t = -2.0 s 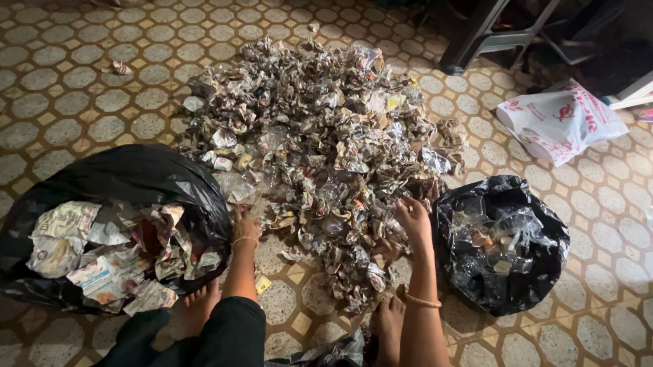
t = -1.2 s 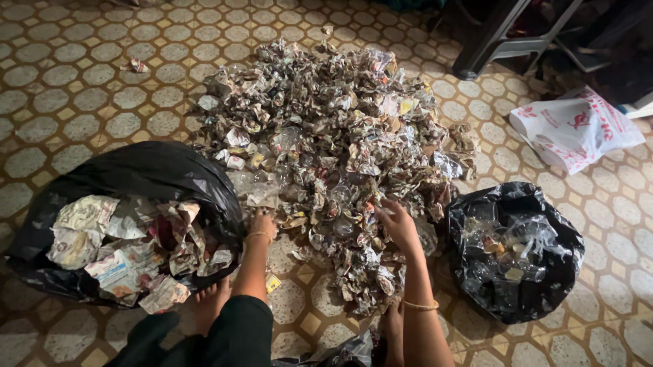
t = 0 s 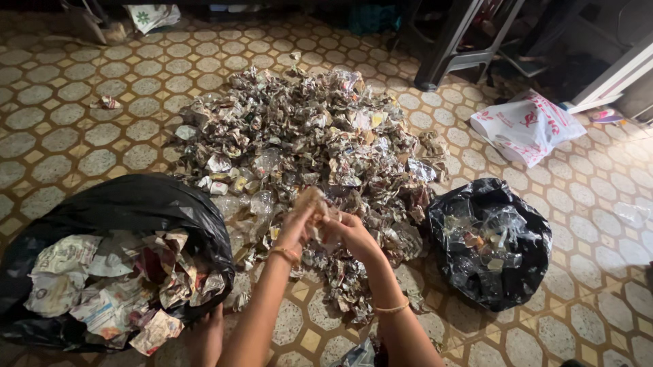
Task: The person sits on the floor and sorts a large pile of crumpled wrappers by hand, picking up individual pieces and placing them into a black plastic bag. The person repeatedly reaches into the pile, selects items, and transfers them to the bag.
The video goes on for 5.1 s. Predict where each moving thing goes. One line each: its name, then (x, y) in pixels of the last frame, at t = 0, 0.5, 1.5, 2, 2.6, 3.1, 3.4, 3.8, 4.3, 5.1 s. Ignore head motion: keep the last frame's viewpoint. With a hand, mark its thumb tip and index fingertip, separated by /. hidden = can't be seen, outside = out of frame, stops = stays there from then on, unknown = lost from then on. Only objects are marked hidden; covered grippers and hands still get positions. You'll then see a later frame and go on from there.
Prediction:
newspaper scrap with orange and red print: (314, 209) (307, 207) (213, 192) (141, 264) stops
clear plastic wrapper with printed paper: hidden hidden hidden hidden hidden hidden (353, 211) (349, 204) (381, 194) (340, 207)
left hand: (310, 200)/(322, 206) (283, 191)/(290, 201) (199, 191)/(197, 186) (175, 227)/(119, 240) (253, 207)/(231, 192) (340, 236)/(331, 227) (337, 217)/(334, 215) (346, 205)/(340, 198) (272, 182)/(274, 181) (312, 199)/(310, 189)
right hand: (326, 223)/(323, 230) (341, 212)/(330, 204) (329, 195)/(328, 199) (325, 190)/(323, 195) (352, 186)/(349, 193) (387, 191)/(381, 195) (372, 202)/(367, 206) (350, 208)/(355, 193) (394, 195)/(395, 185) (370, 198)/(370, 186)

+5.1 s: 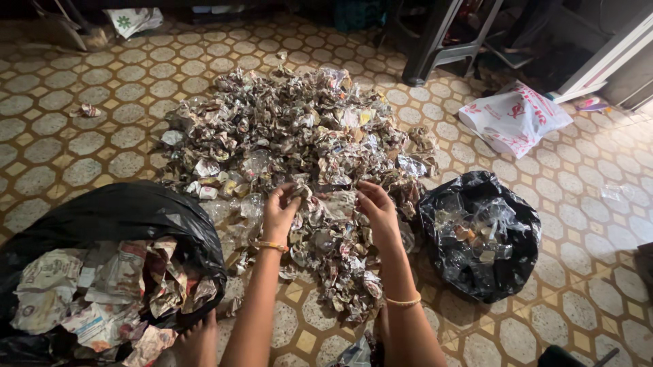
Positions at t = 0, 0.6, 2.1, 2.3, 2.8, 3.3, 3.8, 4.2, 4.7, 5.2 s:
clear plastic wrapper with printed paper: (329, 203) (323, 199) (285, 186) (319, 190) (330, 197) (333, 209) (336, 204) (343, 210) (352, 205) (344, 206)
left hand: (301, 196)/(298, 185) (300, 195)/(292, 181) (286, 190)/(282, 186) (321, 204)/(317, 199) (339, 212)/(333, 209) (308, 192)/(306, 191) (338, 217)/(331, 210) (335, 216)/(331, 214) (331, 216)/(327, 215) (323, 203)/(322, 210)
right hand: (358, 193)/(358, 181) (354, 195)/(354, 182) (359, 191)/(356, 176) (342, 198)/(331, 200) (350, 194)/(349, 203) (362, 189)/(358, 193) (346, 195)/(345, 200) (369, 187)/(364, 192) (382, 185)/(374, 193) (375, 186)/(367, 192)

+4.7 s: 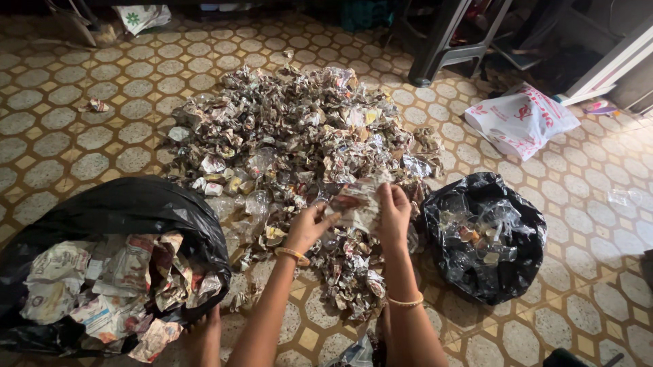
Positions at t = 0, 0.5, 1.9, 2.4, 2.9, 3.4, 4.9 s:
clear plastic wrapper with printed paper: (356, 206) (348, 207) (345, 206) (345, 205) (343, 210) (348, 202) (343, 244)
left hand: (335, 217)/(330, 216) (327, 204)/(326, 211) (328, 266)/(329, 266) (326, 248)/(329, 249) (329, 220)/(326, 198) (319, 202)/(317, 195) (331, 203)/(327, 195)
right hand: (386, 187)/(378, 194) (379, 188)/(371, 193) (382, 186)/(375, 192) (381, 186)/(374, 192) (374, 187)/(365, 194) (381, 189)/(378, 193) (339, 207)/(338, 211)

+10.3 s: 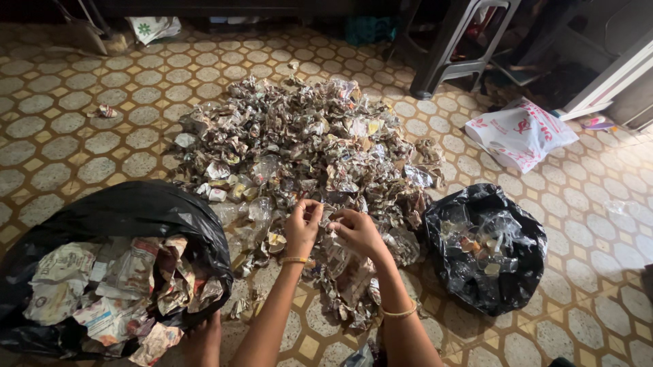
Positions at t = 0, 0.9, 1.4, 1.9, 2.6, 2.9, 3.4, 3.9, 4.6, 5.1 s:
left hand: (321, 205)/(319, 207) (327, 209)/(327, 209) (325, 209)/(324, 211) (326, 210)/(324, 211) (327, 213)/(326, 213) (328, 212)/(327, 214) (328, 210)/(328, 216) (332, 213)/(330, 216) (331, 211)/(329, 214) (324, 208)/(323, 208)
right hand: (329, 226)/(333, 221) (338, 219)/(334, 220) (333, 223)/(334, 219) (332, 223)/(333, 222) (332, 220)/(335, 222) (334, 219)/(335, 222) (334, 219)/(335, 222) (336, 219)/(335, 221) (338, 220)/(336, 223) (326, 229)/(331, 235)

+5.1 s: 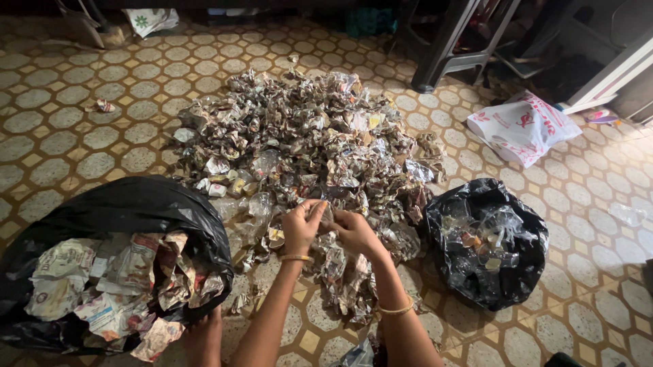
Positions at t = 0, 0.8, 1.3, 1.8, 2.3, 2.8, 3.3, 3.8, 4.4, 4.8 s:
small whitish printed paper scrap: (323, 212) (317, 208) (315, 208) (314, 207) (298, 206) (267, 211) (272, 214) (290, 218) hidden hidden
left hand: (324, 203)/(323, 203) (317, 200)/(312, 208) (314, 197)/(312, 199) (311, 196)/(309, 198) (291, 192)/(294, 200) (267, 199)/(257, 194) (278, 204)/(270, 197) (280, 208)/(279, 199) (284, 206)/(273, 195) (322, 231)/(326, 210)
right hand: (326, 224)/(330, 230) (331, 219)/(330, 224) (327, 221)/(328, 223) (331, 221)/(330, 227) (331, 216)/(332, 219) (333, 215)/(333, 218) (331, 219)/(335, 222) (333, 217)/(333, 221) (331, 216)/(332, 216) (336, 211)/(335, 213)

